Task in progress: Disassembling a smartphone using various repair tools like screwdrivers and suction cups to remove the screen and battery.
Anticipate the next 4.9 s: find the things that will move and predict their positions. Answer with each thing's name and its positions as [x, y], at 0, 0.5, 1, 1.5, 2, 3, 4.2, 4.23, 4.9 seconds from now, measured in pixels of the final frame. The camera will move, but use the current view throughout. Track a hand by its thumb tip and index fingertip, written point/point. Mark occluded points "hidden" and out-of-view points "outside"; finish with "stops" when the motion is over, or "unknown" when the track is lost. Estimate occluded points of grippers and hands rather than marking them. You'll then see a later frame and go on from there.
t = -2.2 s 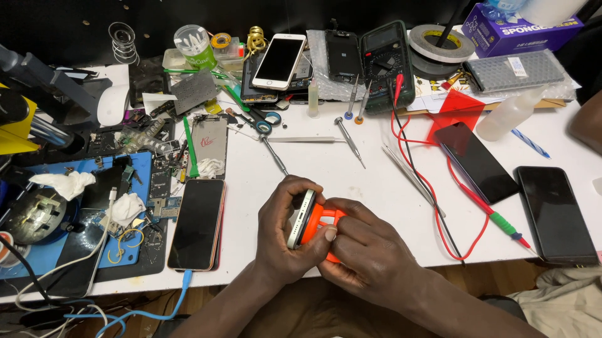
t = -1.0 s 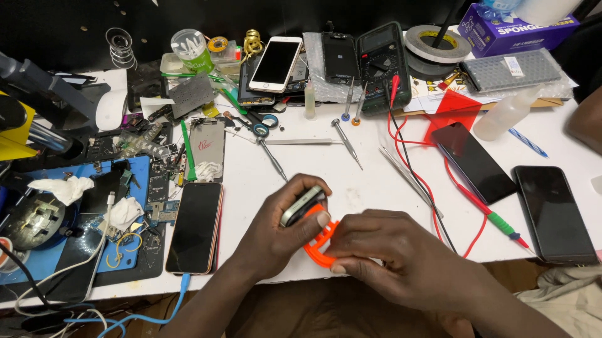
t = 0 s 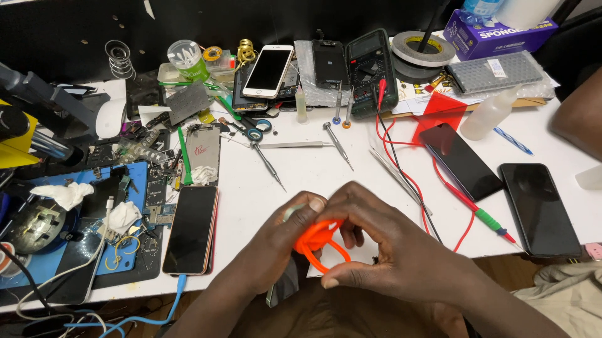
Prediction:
pale green smartphone: [292, 235] [288, 220] [288, 220] [250, 208] [291, 208] [293, 190] [299, 200] [299, 200] [292, 203]
orange suction cup: [320, 242] [317, 242] [319, 256] [354, 215] [364, 194] stops
left hand: [318, 199]/[330, 222] [300, 201]/[310, 197] [313, 208]/[310, 198] [247, 176]/[243, 167] [280, 222]/[267, 183] [288, 218]/[284, 163] [289, 222]/[291, 169] [288, 220]/[290, 170] [249, 187]/[311, 176]
right hand: [323, 281]/[309, 228] [316, 233]/[318, 243] [314, 248]/[327, 271] [354, 221]/[370, 213] [321, 230]/[337, 154] [299, 249]/[312, 192] [299, 259]/[310, 198] [299, 259]/[310, 198] [300, 264]/[311, 198]

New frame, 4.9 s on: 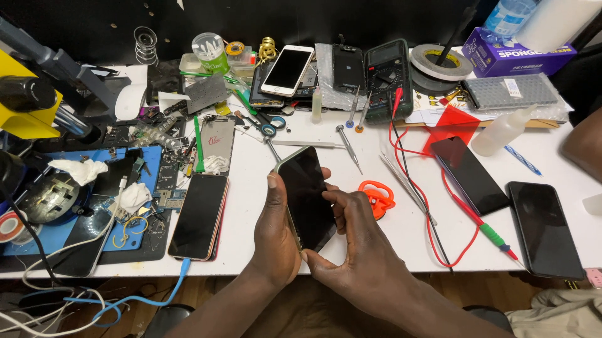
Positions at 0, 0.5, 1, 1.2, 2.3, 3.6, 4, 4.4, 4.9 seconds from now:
pale green smartphone: [307, 199] [305, 201] [305, 201] [304, 199] [308, 189] [298, 187] [297, 182] stops
left hand: [268, 178]/[328, 175] [267, 179]/[326, 175] [267, 179]/[327, 172] [267, 174]/[324, 174] [277, 149]/[314, 156] [274, 166]/[291, 146] [277, 164]/[289, 142] [274, 164]/[285, 140] [274, 164]/[283, 139]
right hand: [308, 260]/[324, 197] [303, 262]/[323, 196] [303, 262]/[323, 197] [304, 259]/[321, 194] [315, 238]/[324, 200] [313, 233]/[339, 245] [311, 225]/[332, 235] [310, 227]/[326, 234] [308, 228]/[318, 232]

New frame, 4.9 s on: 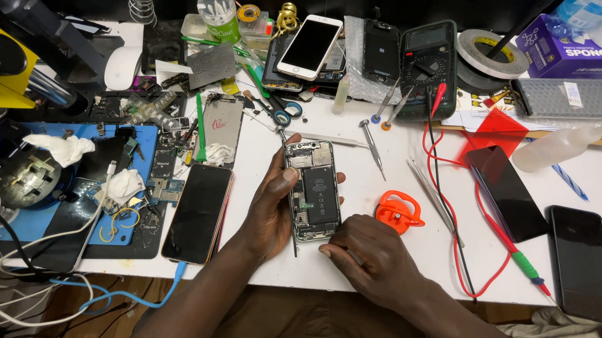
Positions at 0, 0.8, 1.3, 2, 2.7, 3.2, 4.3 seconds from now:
right hand: [324, 248]/[335, 252] [327, 240]/[329, 226] [311, 261]/[337, 267] [311, 260]/[329, 264] stops

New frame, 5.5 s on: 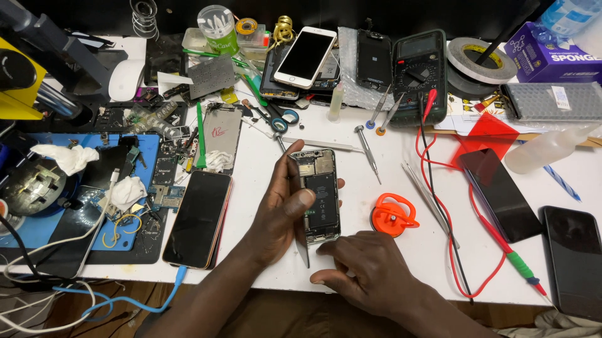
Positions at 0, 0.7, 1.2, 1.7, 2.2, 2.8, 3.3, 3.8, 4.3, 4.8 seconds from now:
pale green smartphone: [315, 196] [314, 198] [316, 202] [319, 201] [321, 221] stops
orange suction cup: [392, 216] [392, 216] [392, 216] [414, 189] [415, 181] stops
screwdriver with blue cap: [379, 107] [379, 107] [379, 107] [379, 107] [379, 107] [379, 107] [376, 107] [392, 123] [388, 150] [356, 133]
left hand: [308, 192]/[303, 142] [302, 187]/[300, 141] [330, 212]/[303, 143] [309, 198]/[293, 144] [302, 206]/[301, 162] [292, 207]/[306, 162] [292, 204]/[309, 163] [300, 200]/[313, 163] stops
right hand: [313, 278]/[325, 259] [334, 238]/[352, 265] [319, 256]/[338, 268] [383, 221]/[384, 198] [407, 222]/[391, 211] [386, 112]/[393, 104] [396, 104]/[381, 112] [418, 131]/[415, 122] [399, 174]/[407, 143] [369, 120]/[375, 124]

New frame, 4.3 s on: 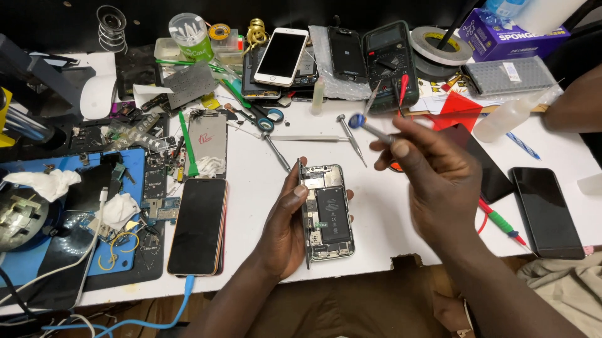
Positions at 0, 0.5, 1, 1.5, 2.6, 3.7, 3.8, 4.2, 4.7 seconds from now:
screwdriver with blue cap: [378, 133] [343, 123] [329, 110] stops
screwdriver with orange cap: [371, 101] [371, 101] [371, 101] [374, 109] [369, 195] [333, 194] [333, 195] [334, 206] [336, 206]
right hand: [389, 154]/[393, 126] [354, 110]/[359, 114] [322, 75]/[339, 63] [391, 96]/[378, 103] [335, 200]/[325, 199] [322, 214]/[339, 166] [319, 216]/[335, 173] [318, 220]/[326, 201] [322, 219]/[329, 177]

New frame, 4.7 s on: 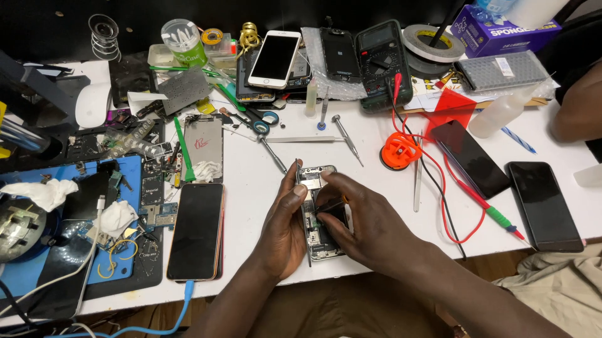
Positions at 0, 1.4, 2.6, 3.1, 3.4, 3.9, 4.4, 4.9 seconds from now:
pale green smartphone: [323, 212] [315, 203] [315, 204] [316, 206] [317, 209] [317, 209] [317, 208] [314, 205]
screwdriver with orange cap: [333, 205] [379, 167] [376, 205] [391, 185] stops
long metal tweezers: [417, 183] [417, 183] [417, 183] [417, 183] [431, 169] [432, 193] [486, 234] [344, 258]
left hand: [299, 188]/[299, 161] [289, 185]/[284, 156] [285, 184]/[287, 156] [288, 185]/[289, 157] [294, 191]/[290, 159] [294, 189]/[291, 158] [291, 186]/[290, 157] [289, 184]/[288, 155]
right hand: [321, 218]/[325, 175] [363, 179]/[373, 169] [367, 205]/[358, 203] [416, 192]/[402, 181] [431, 191]/[412, 183] [440, 193]/[428, 184] [424, 216]/[418, 216] [330, 253]/[328, 247]

